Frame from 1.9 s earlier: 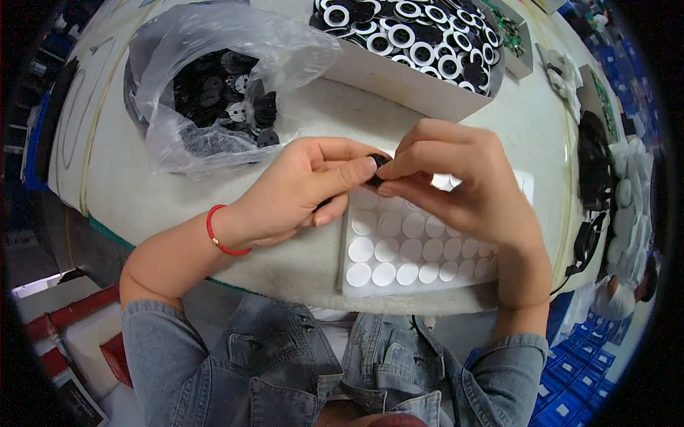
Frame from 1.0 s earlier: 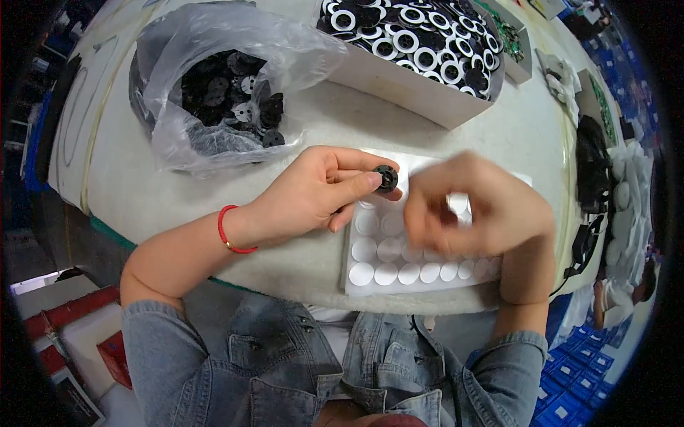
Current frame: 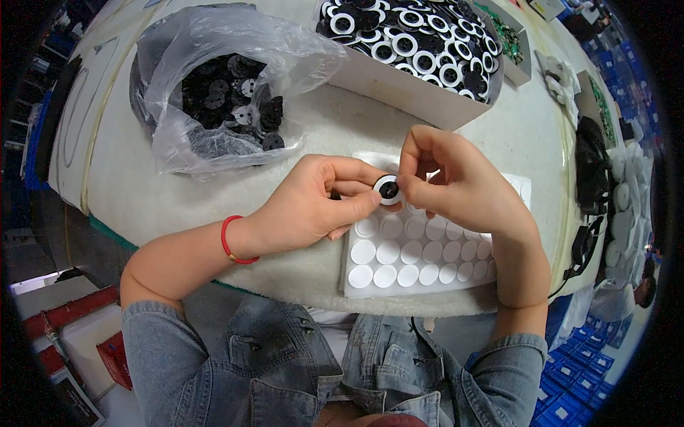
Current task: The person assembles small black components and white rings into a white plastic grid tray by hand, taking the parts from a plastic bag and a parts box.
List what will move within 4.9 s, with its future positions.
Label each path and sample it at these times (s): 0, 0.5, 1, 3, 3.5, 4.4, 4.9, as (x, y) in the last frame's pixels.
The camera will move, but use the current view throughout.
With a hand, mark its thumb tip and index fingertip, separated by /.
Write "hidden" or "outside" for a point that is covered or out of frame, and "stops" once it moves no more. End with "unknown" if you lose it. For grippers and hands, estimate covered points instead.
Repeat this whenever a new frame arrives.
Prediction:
black round disc: (389, 189) (381, 166) (379, 168) hidden (564, 309) hidden hidden
white adhesive ring: (388, 190) (381, 167) (381, 169) hidden (564, 309) hidden hidden
small bunch of black discs: (336, 195) hidden hidden hidden (448, 267) (359, 129) (370, 169)
left hand: (378, 200)/(391, 193) (371, 177)/(382, 181) (372, 177)/(381, 183) (525, 246)/(516, 248) (514, 210)/(492, 219) (368, 97)/(396, 114) (384, 130)/(398, 165)
right hand: (404, 188)/(414, 184) (394, 177)/(414, 167) (397, 174)/(398, 160) (533, 316)/(532, 321) (571, 316)/(563, 320) (466, 98)/(463, 90) (434, 201)/(428, 191)

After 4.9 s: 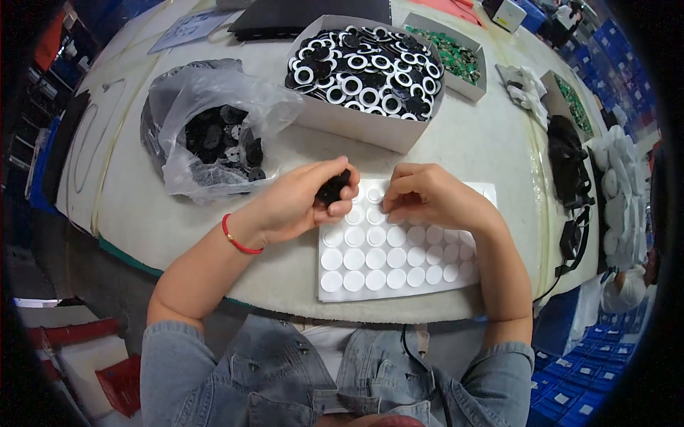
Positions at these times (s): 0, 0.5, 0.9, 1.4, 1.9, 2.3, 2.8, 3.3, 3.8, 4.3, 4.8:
black round disc: hidden (369, 190) (378, 195) (371, 214) (377, 211) (382, 209) (386, 213) (380, 215) hidden hidden hidden
white adhesive ring: hidden hidden (391, 202) (386, 206) (371, 230) (386, 209) (386, 213) (380, 215) hidden hidden hidden
black round disc: hidden hidden hidden hidden hidden hidden hidden hidden hidden (357, 222) (364, 196)
small bunch of black discs: (332, 188) (334, 208) (338, 199) (338, 204) (351, 231) (344, 231) (343, 229) (341, 222) (347, 228) (347, 239) (343, 195)
left hand: (341, 155)/(355, 183) (367, 183)/(385, 190) (372, 194)/(389, 191) (370, 197)/(383, 193) (386, 247)/(396, 236) (377, 203)/(387, 207) (377, 205)/(395, 204) (375, 223)/(387, 205) (382, 228)/(384, 221) (362, 212)/(382, 206) (366, 190)/(381, 193)
right hand: (398, 214)/(390, 205) (411, 219)/(415, 215) (400, 188)/(401, 186) (397, 198)/(404, 189) (387, 228)/(391, 217) (397, 201)/(404, 194) (392, 204)/(402, 198) (392, 209)/(401, 201) (387, 218)/(397, 212) (446, 142)/(435, 116) (406, 191)/(404, 185)

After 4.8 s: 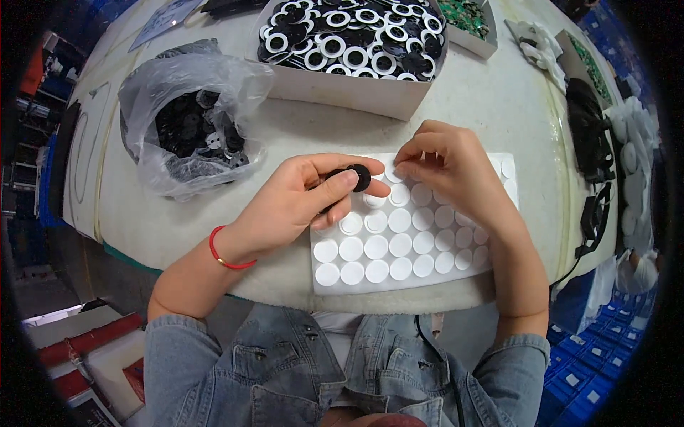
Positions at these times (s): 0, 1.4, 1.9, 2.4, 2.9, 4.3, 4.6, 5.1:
black round disc: (358, 177) (364, 169) (381, 192) (376, 196) (374, 186) hidden hidden hidden
white adhesive ring: hidden (402, 243) (381, 192) (376, 196) (374, 186) hidden hidden hidden
black round disc: hidden hidden hidden hidden hidden (358, 170) (367, 185) (379, 196)
white adhesive ring: hidden hidden hidden hidden hidden hidden (402, 189) (374, 190)
small bunch of black discs: (332, 178) (326, 180) (340, 221) (334, 205) (329, 204) (324, 207) (319, 188) (329, 222)
left hand: (358, 171)/(379, 171) (357, 167)/(370, 169) (366, 183)/(387, 193) (370, 206)/(385, 189) (366, 196)/(371, 180) (355, 174)/(378, 170) (361, 177)/(379, 170) (354, 168)/(384, 190)
right hand: (410, 166)/(407, 159) (406, 233)/(411, 225) (385, 183)/(399, 184) (381, 183)/(393, 186) (368, 216)/(375, 192) (436, 195)/(436, 189) (405, 195)/(414, 185) (382, 182)/(393, 180)

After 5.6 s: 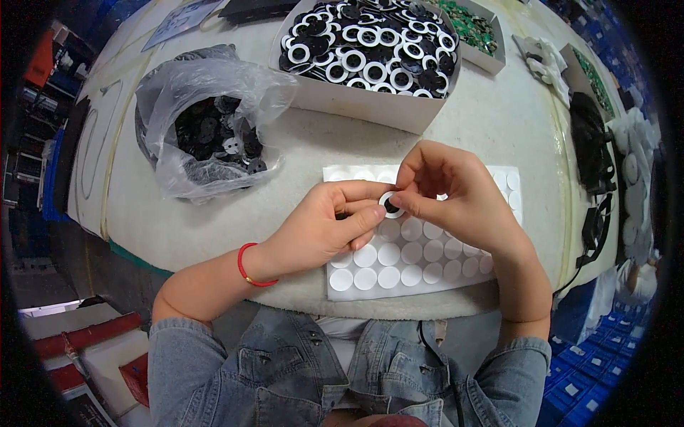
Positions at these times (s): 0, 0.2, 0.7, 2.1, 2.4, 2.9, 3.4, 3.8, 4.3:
black round disc: hidden hidden hidden (370, 178) (380, 185) (390, 197) (389, 199) (386, 201) (361, 48)
white adhesive ring: hidden hidden hidden hidden hidden (390, 198) (389, 199) (386, 201) (361, 48)
left hand: (386, 211)/(403, 194) (382, 213)/(397, 195) (372, 202)/(379, 180) (369, 172)/(382, 153) (377, 187)/(391, 172) (378, 195)/(401, 187) (384, 203)/(399, 184) (377, 210)/(391, 187) (359, 70)/(358, 46)
right hand: (400, 194)/(410, 190) (402, 194)/(408, 188) (387, 209)/(400, 198) (421, 222)/(421, 216) (427, 228)/(423, 221) (405, 192)/(410, 196) (403, 193)/(410, 189) (392, 215)/(407, 194) (425, 158)/(429, 147)

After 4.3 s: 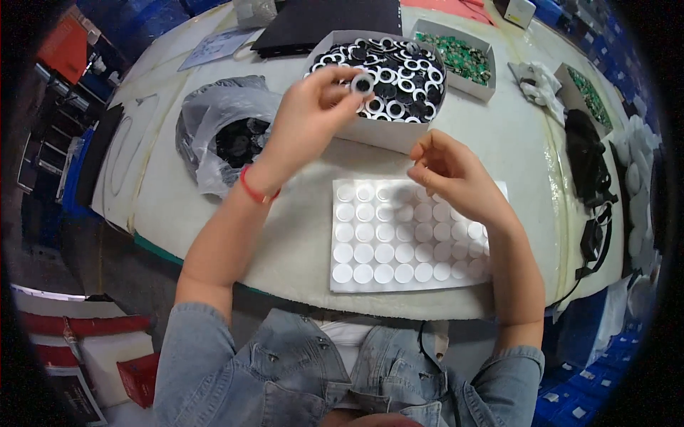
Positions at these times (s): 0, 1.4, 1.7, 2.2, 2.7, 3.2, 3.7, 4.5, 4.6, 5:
clear plastic bag of black discs: (226, 133) (234, 138) (229, 151) stops
handful of black discs: hidden hidden hidden hidden hidden hidden hidden (232, 133) (229, 141) (283, 170)
left hand: (360, 101)/(361, 82) (222, 135)/(219, 136) (256, 212)/(248, 203) (318, 208)/(334, 194) (307, 159)/(296, 156) (303, 158)/(295, 165) (269, 143)/(253, 130) (236, 111)/(241, 118) (235, 126)/(239, 129) (285, 145)/(284, 148)
right hand: (413, 171)/(418, 163) (471, 184)/(477, 182) (468, 190)/(473, 187) (468, 192)/(473, 189) (467, 196)/(471, 191) stops

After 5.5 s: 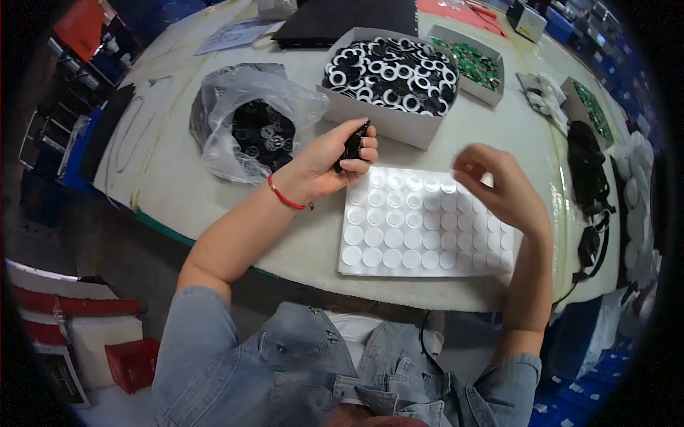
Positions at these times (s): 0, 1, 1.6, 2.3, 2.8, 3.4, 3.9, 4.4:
handful of black discs: (352, 147) (353, 169) (351, 167) (364, 181) (363, 184) (361, 183) stops
black round disc: hidden (393, 172) (382, 154) (390, 168) (395, 174) (397, 178) (388, 178) (390, 179)
left hand: (364, 121)/(367, 130) (387, 163)/(390, 175) (377, 146)/(388, 157) (387, 164)/(395, 180) (388, 168)/(399, 185) (387, 182)/(392, 190) (383, 172)/(383, 190) (383, 183)/(389, 186)
right hand: (457, 178)/(461, 170) (398, 163)/(398, 170) (367, 239)/(363, 228) (388, 194)/(393, 196) (400, 165)/(406, 167) (404, 159)/(410, 162) (396, 166)/(400, 177) (399, 171)/(401, 175)

